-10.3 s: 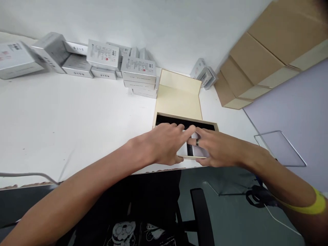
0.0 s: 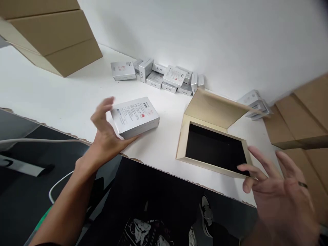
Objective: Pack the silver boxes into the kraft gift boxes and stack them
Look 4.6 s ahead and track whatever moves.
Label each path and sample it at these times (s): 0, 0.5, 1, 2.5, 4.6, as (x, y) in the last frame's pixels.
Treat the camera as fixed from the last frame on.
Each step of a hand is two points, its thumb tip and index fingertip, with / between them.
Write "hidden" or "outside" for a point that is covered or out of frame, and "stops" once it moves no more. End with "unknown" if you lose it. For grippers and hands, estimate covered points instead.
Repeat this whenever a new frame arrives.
kraft gift box: (215, 142) (215, 142) (215, 142) (216, 144) (209, 148)
silver box: (134, 114) (139, 119) (203, 129) (189, 142) (205, 161)
silver box: (139, 128) (137, 123) (134, 118) stops
left hand: (143, 138)/(113, 106) (129, 131)/(121, 116) (196, 131)/(196, 118) (201, 171)/(203, 145) (188, 157)/(213, 153)

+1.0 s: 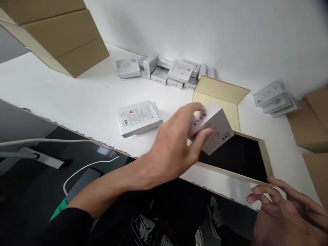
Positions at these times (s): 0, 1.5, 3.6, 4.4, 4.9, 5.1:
kraft gift box: (231, 150) (228, 146) (219, 150) (230, 153) (235, 154) (235, 153)
silver box: (213, 128) (200, 141) (214, 164) (225, 164) (230, 166) (232, 166)
left hand: (204, 130)/(204, 115) (209, 174)/(212, 145) (195, 157)/(224, 155) (205, 163)/(232, 161) (209, 165)/(224, 163) (212, 165)/(227, 162)

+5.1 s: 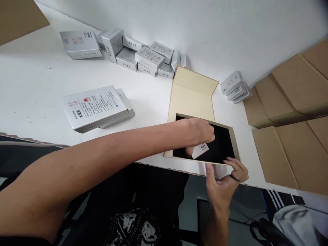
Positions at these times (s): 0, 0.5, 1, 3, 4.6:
silver box: (200, 149) (202, 148) (210, 151) hidden hidden
silver box: (95, 107) (95, 107) (95, 107) (218, 126) hidden
silver box: (113, 118) (113, 118) (113, 118) (113, 118) (198, 140)
left hand: (186, 151)/(198, 146) (190, 151)/(199, 146) (207, 155)/(210, 142) (210, 136)/(213, 121) (182, 150)/(194, 120)
right hand: (206, 162)/(223, 162) (206, 162)/(223, 162) (200, 162)/(216, 164) (194, 163)/(214, 165) (193, 164)/(212, 168)

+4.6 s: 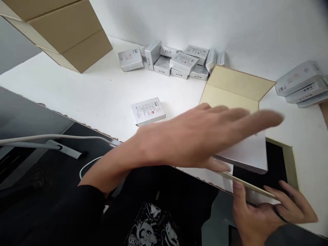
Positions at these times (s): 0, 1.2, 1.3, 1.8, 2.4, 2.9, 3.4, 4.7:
kraft gift box: (246, 150) (241, 148) (240, 150) (239, 149) (240, 148) (240, 148) (239, 149) (236, 141)
silver box: (245, 150) (214, 149) (214, 149) (214, 149) (214, 149) (214, 149) (214, 149) (224, 155)
silver box: (149, 111) (149, 111) (149, 111) (168, 122) (163, 114) (160, 91) hidden (264, 168)
left hand: (222, 158)/(243, 124) (191, 116)/(191, 107) (169, 119)/(158, 96) (174, 115)/(166, 121) (163, 129)/(160, 109) (179, 116)/(152, 66) (220, 139)/(261, 93) (221, 174)/(230, 138)
right hand: (227, 177)/(258, 189) (240, 186)/(293, 192) (244, 194)/(292, 192) (239, 193)/(283, 187) (238, 198)/(285, 189) (235, 183)/(279, 189) (232, 176)/(275, 184) (240, 182)/(238, 167)

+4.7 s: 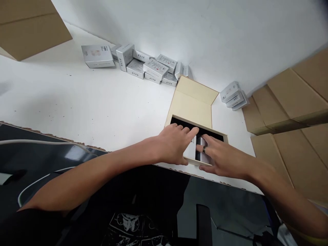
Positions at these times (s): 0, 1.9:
kraft gift box: (196, 137) (200, 151)
left hand: (187, 163)/(193, 134) (162, 171)/(175, 119)
right hand: (200, 167)/(199, 156) (203, 175)/(226, 171)

